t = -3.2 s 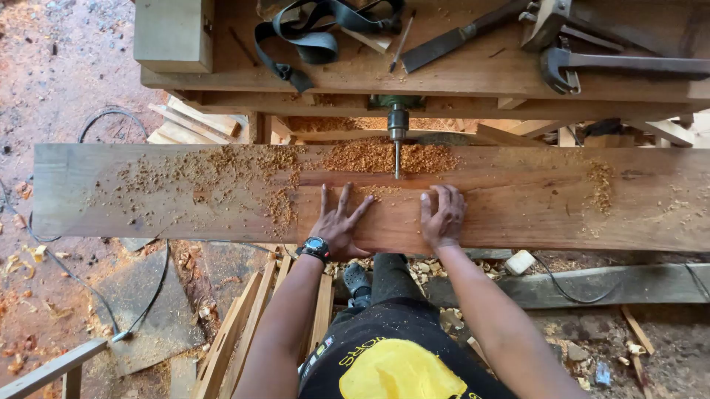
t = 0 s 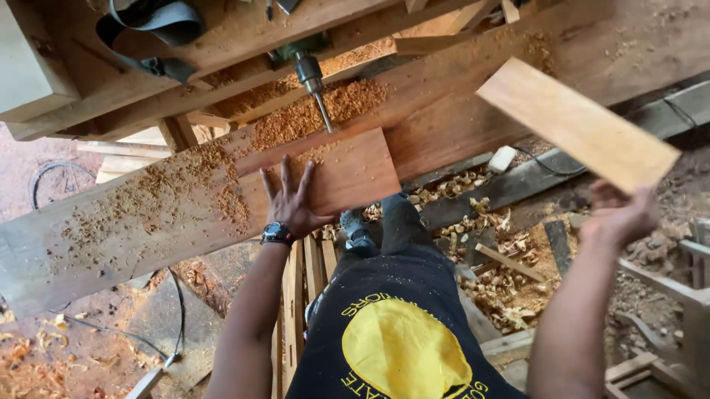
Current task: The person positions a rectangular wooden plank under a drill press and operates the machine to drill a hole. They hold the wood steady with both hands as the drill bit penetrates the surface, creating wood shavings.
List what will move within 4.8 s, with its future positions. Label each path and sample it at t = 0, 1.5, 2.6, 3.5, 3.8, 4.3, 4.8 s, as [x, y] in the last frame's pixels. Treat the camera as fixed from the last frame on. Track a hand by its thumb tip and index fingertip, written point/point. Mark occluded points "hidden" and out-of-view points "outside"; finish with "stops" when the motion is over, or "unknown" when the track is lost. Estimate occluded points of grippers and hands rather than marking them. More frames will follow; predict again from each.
reddish-brown rectangular wooden plank: [326, 181] [323, 182] [322, 181] [335, 176] [334, 176] [331, 178] [339, 170]
light tan short wooden board: [577, 125] [539, 219] [498, 189] stops
left hand: [340, 221]/[311, 160] [340, 218]/[314, 155] [340, 219]/[316, 155] [378, 206]/[355, 154] [358, 186]/[329, 145] [328, 228]/[278, 180] [340, 214]/[320, 157]
right hand: [637, 184]/[632, 168] [552, 242]/[538, 251] [472, 198]/[473, 196] [377, 130]/[383, 113] [381, 129]/[384, 115] [378, 132]/[382, 117] [383, 123]/[387, 114]

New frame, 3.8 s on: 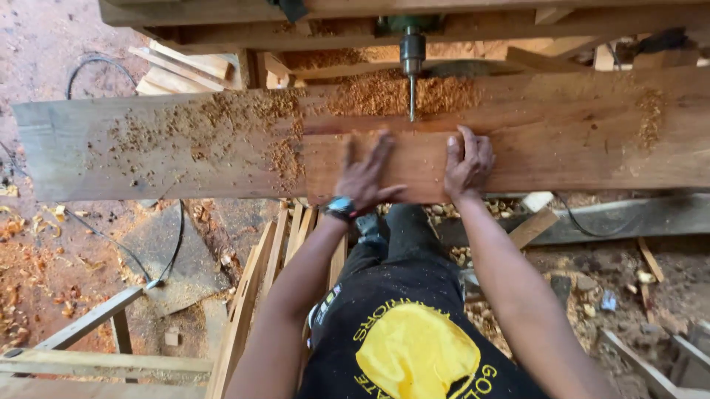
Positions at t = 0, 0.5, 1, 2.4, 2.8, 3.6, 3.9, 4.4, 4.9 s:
reddish-brown rectangular wooden plank: [386, 168] [385, 170] [395, 164] [395, 163] [395, 156] [395, 163] [392, 157] stops
left hand: [407, 186]/[393, 136] [364, 218]/[333, 155] [379, 208]/[382, 146] [388, 199]/[391, 141] [386, 196]/[391, 134] [385, 201]/[393, 140] [386, 195]/[391, 134] stops
right hand: [451, 138]/[458, 125] [449, 140]/[457, 127] [456, 133]/[462, 124] [454, 135]/[464, 130] [453, 126]/[464, 123] [444, 139]/[458, 132] [440, 128]/[455, 121] stops

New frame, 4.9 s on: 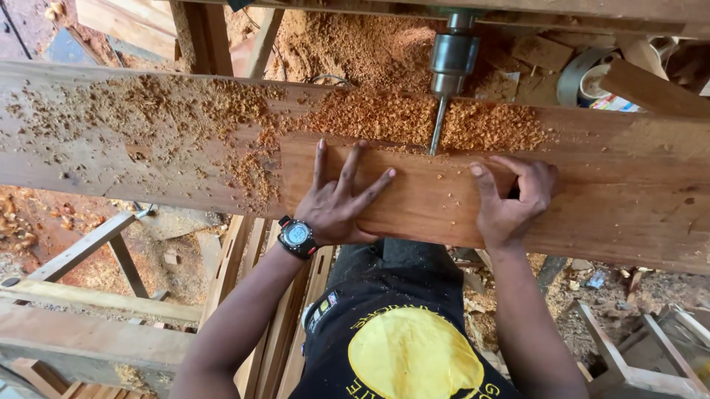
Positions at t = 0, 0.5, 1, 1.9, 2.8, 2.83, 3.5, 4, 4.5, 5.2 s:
right hand: [469, 167]/[493, 159] [474, 157]/[494, 152] [480, 160]/[500, 159] [475, 155]/[494, 153] [475, 160]/[494, 163] [476, 158]/[494, 160] [484, 155]/[501, 159] [476, 151]/[498, 154] [474, 170]/[494, 174] [471, 172]/[492, 178]

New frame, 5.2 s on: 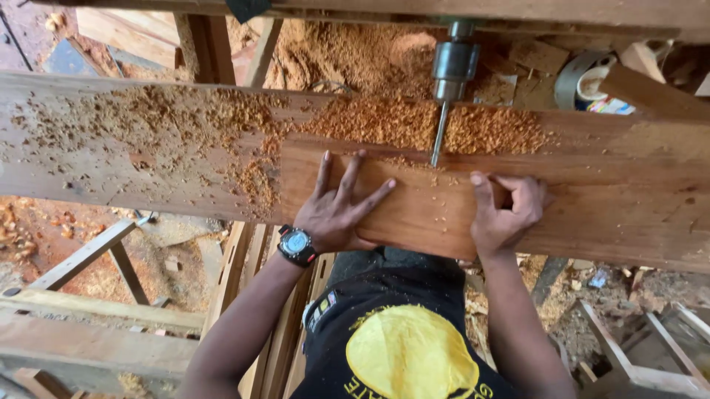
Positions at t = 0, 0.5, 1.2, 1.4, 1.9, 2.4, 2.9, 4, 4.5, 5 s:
reddish-brown rectangular wooden plank: [394, 203] [396, 198] [395, 201] [394, 198] [392, 198] [389, 200] [390, 198] [390, 198] [398, 205] [413, 199]
left hand: [377, 247]/[395, 186] [379, 243]/[397, 173] [385, 239]/[399, 173] [383, 240]/[397, 174] [380, 240]/[394, 173] [379, 240]/[391, 177] [380, 241]/[392, 177] [379, 237]/[393, 175] [376, 251]/[404, 190] [398, 244]/[414, 177]
right hand: [470, 179]/[492, 184] [477, 160]/[494, 163] [478, 159]/[497, 164] [475, 157]/[495, 164] [475, 158]/[493, 166] [468, 161]/[487, 169] [471, 162]/[489, 171] [475, 158]/[493, 174] [488, 180]/[499, 195] [516, 155]/[523, 179]

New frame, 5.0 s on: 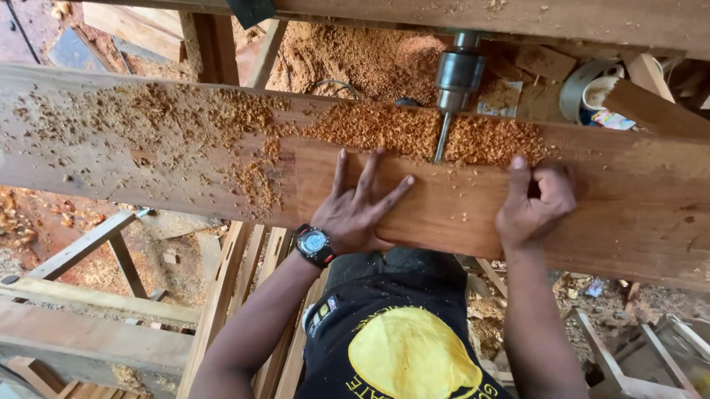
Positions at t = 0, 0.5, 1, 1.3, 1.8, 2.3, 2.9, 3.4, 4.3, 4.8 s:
right hand: [518, 164]/[524, 188] [512, 167]/[515, 194] [520, 167]/[518, 192] [523, 161]/[523, 186] [526, 159]/[524, 187] [527, 176]/[523, 203] [528, 168]/[527, 198] [531, 165]/[527, 191] [494, 173]/[521, 172] [487, 174]/[516, 173]

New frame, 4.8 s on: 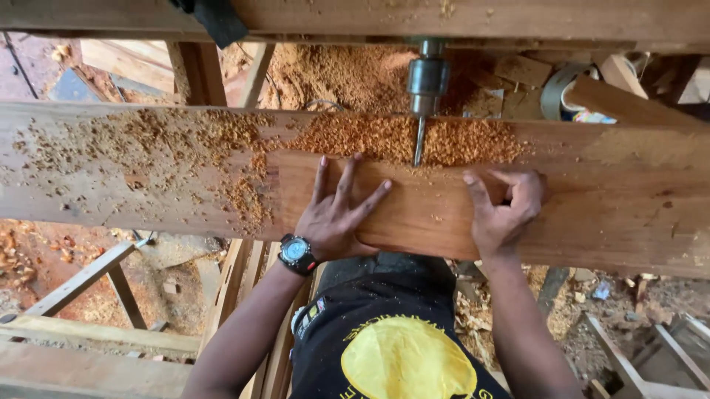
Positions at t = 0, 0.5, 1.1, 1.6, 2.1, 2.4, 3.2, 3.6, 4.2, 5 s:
reddish-brown rectangular wooden plank: [392, 208] [379, 201] [396, 203] [373, 204] [399, 202] [380, 207] [401, 215] [407, 209] [408, 215] [413, 206]
left hand: [378, 245]/[393, 180] [369, 244]/[378, 179] [387, 248]/[401, 182] [370, 248]/[375, 181] [389, 249]/[401, 183] [378, 250]/[387, 183] [392, 258]/[405, 196] [409, 257]/[406, 185] [344, 191]/[311, 161] [343, 174]/[315, 153]
right hand: [463, 171]/[492, 169] [450, 168]/[478, 168] [477, 166]/[499, 162] [451, 166]/[475, 163] [483, 167]/[501, 165] [466, 167]/[484, 165] [476, 186]/[498, 180] [489, 172]/[509, 171] [474, 193]/[507, 184] [481, 175]/[511, 169]

